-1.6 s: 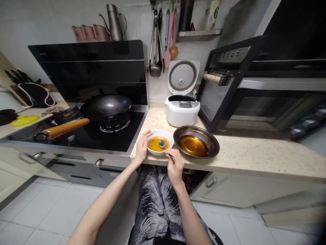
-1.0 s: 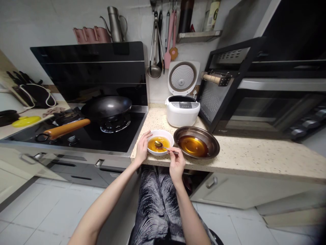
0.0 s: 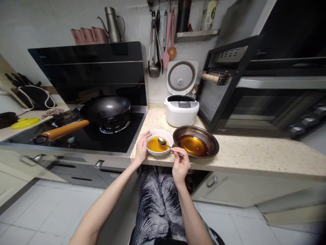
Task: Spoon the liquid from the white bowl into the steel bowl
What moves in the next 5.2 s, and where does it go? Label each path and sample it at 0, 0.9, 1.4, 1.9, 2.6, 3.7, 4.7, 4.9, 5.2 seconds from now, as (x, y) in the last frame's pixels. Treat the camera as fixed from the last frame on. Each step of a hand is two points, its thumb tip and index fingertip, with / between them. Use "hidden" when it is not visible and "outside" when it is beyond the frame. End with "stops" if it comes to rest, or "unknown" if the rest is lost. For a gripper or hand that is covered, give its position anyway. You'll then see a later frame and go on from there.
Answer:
small metal spoon: (168, 146) (187, 144) (186, 143) (185, 143) (167, 148) (168, 146) (186, 144) stops
right hand: (176, 152)/(173, 152) (193, 152)/(190, 150) (188, 157)/(178, 150) (186, 155)/(182, 152) (170, 152)/(166, 152) (176, 152)/(173, 152) (192, 152)/(190, 151) (191, 152)/(188, 150) (187, 156)/(178, 150)

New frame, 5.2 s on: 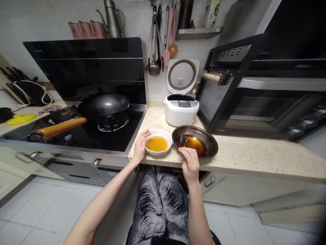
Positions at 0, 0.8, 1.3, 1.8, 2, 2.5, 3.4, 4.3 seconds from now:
small metal spoon: (184, 144) (169, 145) (164, 148) (162, 147) (163, 146) (168, 146) (182, 144) (183, 145)
right hand: (186, 156)/(177, 150) (174, 157)/(170, 155) (167, 152)/(163, 151) (169, 151)/(166, 152) (170, 152)/(167, 152) (176, 153)/(173, 152) (190, 153)/(188, 152) (185, 156)/(176, 150)

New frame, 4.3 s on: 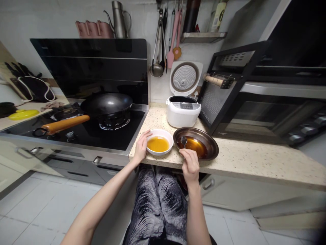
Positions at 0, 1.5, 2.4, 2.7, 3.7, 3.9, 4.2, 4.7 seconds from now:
small metal spoon: (184, 146) (163, 147) (171, 146) (174, 146) (188, 147) (188, 147) (187, 146) (190, 147)
right hand: (186, 158)/(177, 151) (171, 152)/(168, 152) (180, 154)/(177, 154) (183, 155)/(181, 154) (193, 154)/(191, 153) (191, 154)/(188, 151) (187, 155)/(183, 150) (193, 154)/(191, 152)

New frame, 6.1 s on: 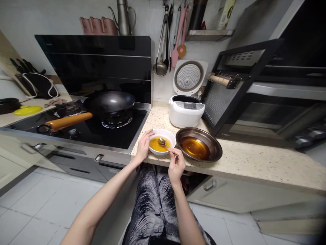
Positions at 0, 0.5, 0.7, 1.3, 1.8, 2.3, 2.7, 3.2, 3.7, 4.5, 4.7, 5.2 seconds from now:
small metal spoon: (167, 148) (170, 147) (172, 147) (176, 145) (188, 146) (187, 145) (188, 145) (169, 148) (168, 149) (169, 147) (171, 147) (176, 145)
right hand: (172, 152)/(169, 152) (176, 154)/(173, 153) (178, 154)/(175, 153) (183, 154)/(181, 153) (194, 154)/(191, 151) (189, 158)/(179, 149) (190, 157)/(186, 153) (173, 155)/(169, 154) (171, 153)/(168, 152) (176, 154)/(172, 153) (178, 154)/(175, 153) (184, 154)/(181, 153)

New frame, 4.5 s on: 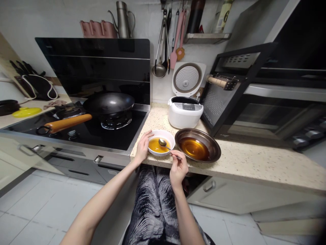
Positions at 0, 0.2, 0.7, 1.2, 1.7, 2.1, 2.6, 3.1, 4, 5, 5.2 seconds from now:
small metal spoon: (168, 148) (170, 148) (175, 146) (186, 146) (187, 146) (188, 146) (168, 148) (167, 149) (167, 148) (188, 147) (187, 147)
right hand: (175, 155)/(171, 154) (178, 155)/(174, 154) (183, 155)/(180, 154) (192, 155)/(190, 153) (187, 158)/(180, 151) (189, 157)/(184, 153) (173, 155)/(170, 155) (171, 153)/(167, 152) (172, 154)/(169, 154) (190, 155)/(188, 152) (187, 155)/(184, 152)

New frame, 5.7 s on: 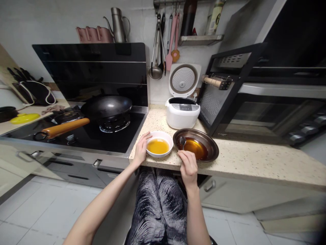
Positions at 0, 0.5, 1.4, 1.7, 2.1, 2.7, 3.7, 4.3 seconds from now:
small metal spoon: (183, 147) (171, 147) (165, 151) (164, 150) (167, 149) (172, 148) (185, 148) (185, 148)
right hand: (185, 160)/(176, 153) (176, 158)/(172, 158) (169, 153)/(166, 153) (170, 154)/(167, 154) (174, 155)/(170, 155) (181, 156)/(178, 156) (188, 156)/(184, 152) (187, 158)/(180, 152)

